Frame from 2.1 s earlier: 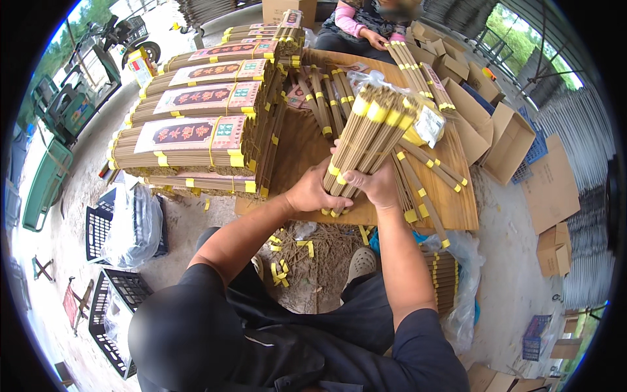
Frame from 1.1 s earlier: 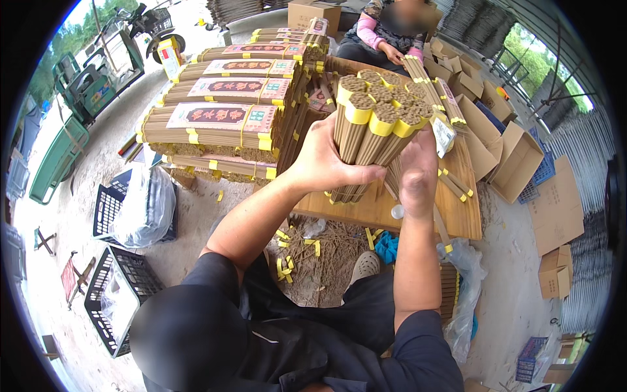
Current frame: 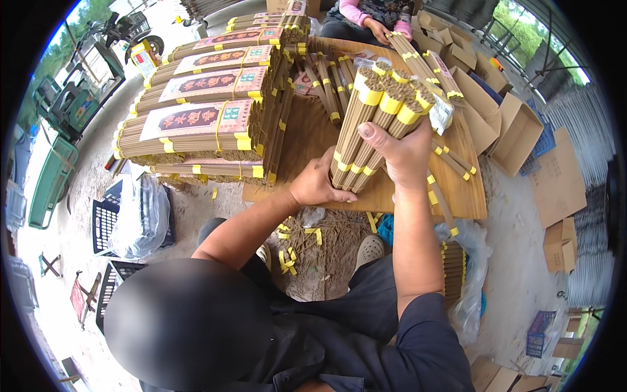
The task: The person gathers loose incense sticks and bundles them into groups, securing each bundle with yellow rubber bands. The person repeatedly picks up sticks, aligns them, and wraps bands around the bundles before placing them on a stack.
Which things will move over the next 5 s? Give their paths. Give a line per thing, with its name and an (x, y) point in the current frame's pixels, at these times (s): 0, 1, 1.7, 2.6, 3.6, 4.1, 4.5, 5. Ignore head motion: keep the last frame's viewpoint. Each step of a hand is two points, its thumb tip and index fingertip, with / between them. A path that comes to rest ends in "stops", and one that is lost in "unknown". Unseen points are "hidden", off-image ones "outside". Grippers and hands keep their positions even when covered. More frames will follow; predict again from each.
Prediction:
large bunch of yellow-banded incense bundles: (377, 125) (376, 118) (378, 124) (369, 128) (379, 123) (388, 124) (391, 123) (394, 123)
left hand: (355, 201)/(347, 144) (362, 186)/(361, 134) (364, 187)/(357, 141) (361, 186)/(353, 136) (393, 161)/(370, 99) (396, 160)/(373, 100) unknown
right hand: (363, 129)/(385, 90) (368, 136)/(378, 97) (357, 139)/(365, 109) (361, 148)/(382, 93) (408, 102)/(417, 103) (425, 106)/(426, 102) (415, 114)/(422, 109) (421, 108)/(429, 107)

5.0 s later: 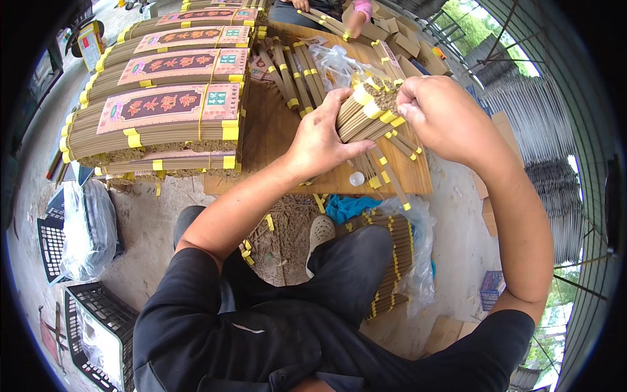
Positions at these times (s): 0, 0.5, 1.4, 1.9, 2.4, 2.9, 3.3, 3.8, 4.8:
right hand: (405, 105)/(409, 104) (395, 104)/(398, 98) (400, 112)/(395, 101) (414, 113)/(412, 103) (401, 112)/(405, 106) (415, 110)/(415, 102) (397, 90)/(397, 82) (399, 90)/(409, 90) (409, 109)/(412, 104)

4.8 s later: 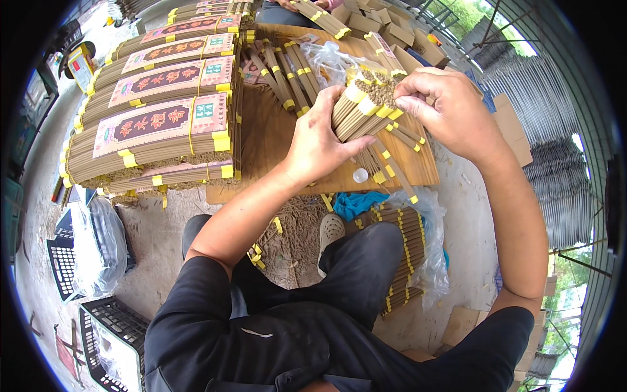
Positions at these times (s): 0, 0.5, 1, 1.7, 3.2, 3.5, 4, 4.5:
large bunch of yellow-banded incense bundles: (362, 108) (362, 107) (364, 102) (359, 103) (359, 104) (354, 103) (338, 111) (333, 111)
left hand: (372, 140)/(342, 87) (370, 138)/(340, 87) (374, 132)/(342, 83) (369, 135)/(337, 84) (368, 135)/(335, 86) (364, 136)/(329, 85) (352, 140)/(319, 86) (347, 144)/(320, 93)
right hand: (405, 101)/(407, 95) (404, 95)/(411, 93) (405, 104)/(406, 95) (401, 100)/(402, 92) (423, 94)/(421, 87) (401, 91)/(393, 75) (372, 113)/(370, 90) (359, 130)/(355, 100)

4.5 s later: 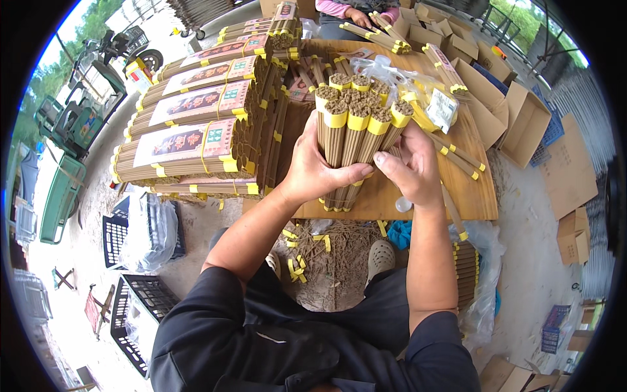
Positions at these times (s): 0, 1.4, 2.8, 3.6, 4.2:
large bunch of yellow-banded incense bundles: (355, 132) (340, 133) (359, 136) (360, 134) (356, 157)
single yellow-banded incense bundle: (390, 132) (444, 146) hidden hidden hidden
left hand: (370, 170)/(345, 112) (366, 170)/(348, 125) (328, 132)/(347, 111) (328, 119)/(358, 106) (326, 102)/(347, 98)
right hand: (381, 154)/(378, 119) (482, 136)/(475, 127) (341, 136)/(409, 70) (337, 145)/(408, 82) (341, 139)/(386, 104)

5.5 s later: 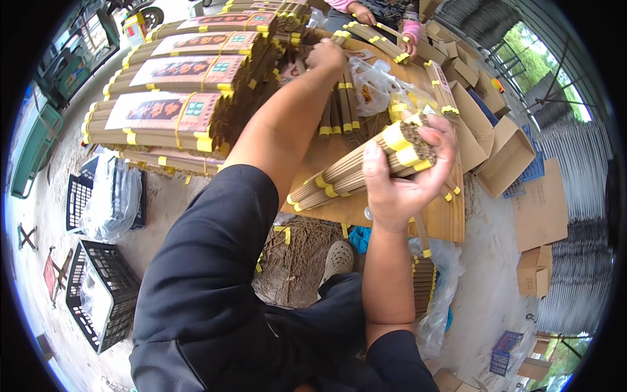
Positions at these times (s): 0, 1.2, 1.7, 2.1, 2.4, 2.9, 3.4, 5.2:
large bunch of yellow-banded incense bundles: (372, 162) (333, 126) (330, 140) (330, 133) stops
small bunch of three incense bundles: hidden (423, 180) (423, 180) (419, 164) (414, 154) (447, 173) (405, 185) (447, 196)
left hand: (339, 50)/(326, 47) (325, 178)/(330, 136) (313, 159)/(304, 87) (295, 152)/(291, 98) (281, 155)/(266, 99) (329, 222)/(341, 187) (357, 228)/(358, 178) (379, 199)/(387, 180)
right hand: (371, 149)/(426, 132) (309, 149)/(361, 99) (415, 163)/(419, 162) (416, 173)/(422, 165) (417, 168)/(424, 156) (430, 158)/(437, 137) (377, 169)/(379, 146) (416, 172)/(413, 153)

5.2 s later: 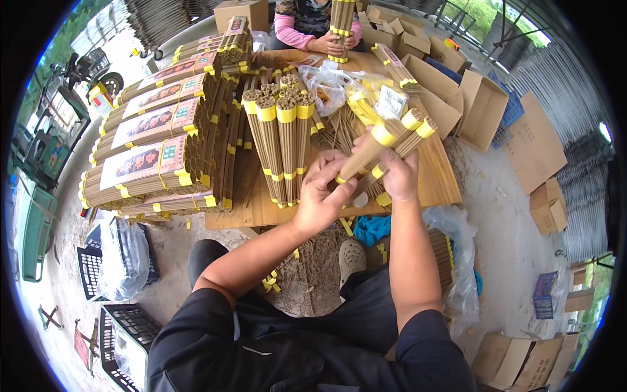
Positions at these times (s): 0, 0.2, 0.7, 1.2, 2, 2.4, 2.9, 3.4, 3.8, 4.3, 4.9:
large bunch of yellow-banded incense bundles: (280, 137) (280, 137) (280, 137) (280, 137) (280, 137) (280, 137) (296, 138) stops
small bunch of three incense bundles: (387, 149) (398, 161) (386, 191) (386, 180) (355, 144) (329, 125) (305, 144) (299, 140) (298, 138) stops
left hand: (352, 183)/(354, 164) (363, 190)/(364, 167) (356, 188)/(356, 165) (351, 186)/(351, 162) (355, 190)/(350, 166) (311, 206)/(287, 186) (295, 161)/(281, 129) (300, 162)/(280, 127) (302, 165)/(280, 127) (311, 172)/(283, 126) (310, 173)/(283, 128)
right hand: (375, 146)/(368, 131) (383, 139)/(377, 130) (364, 184)/(363, 154) (362, 176)/(360, 147) (348, 147)/(344, 134) (325, 122)/(322, 112) (326, 138)/(320, 108) (322, 132)/(316, 106) (326, 132)/(318, 103) (324, 136)/(316, 107) (323, 138)/(318, 108)

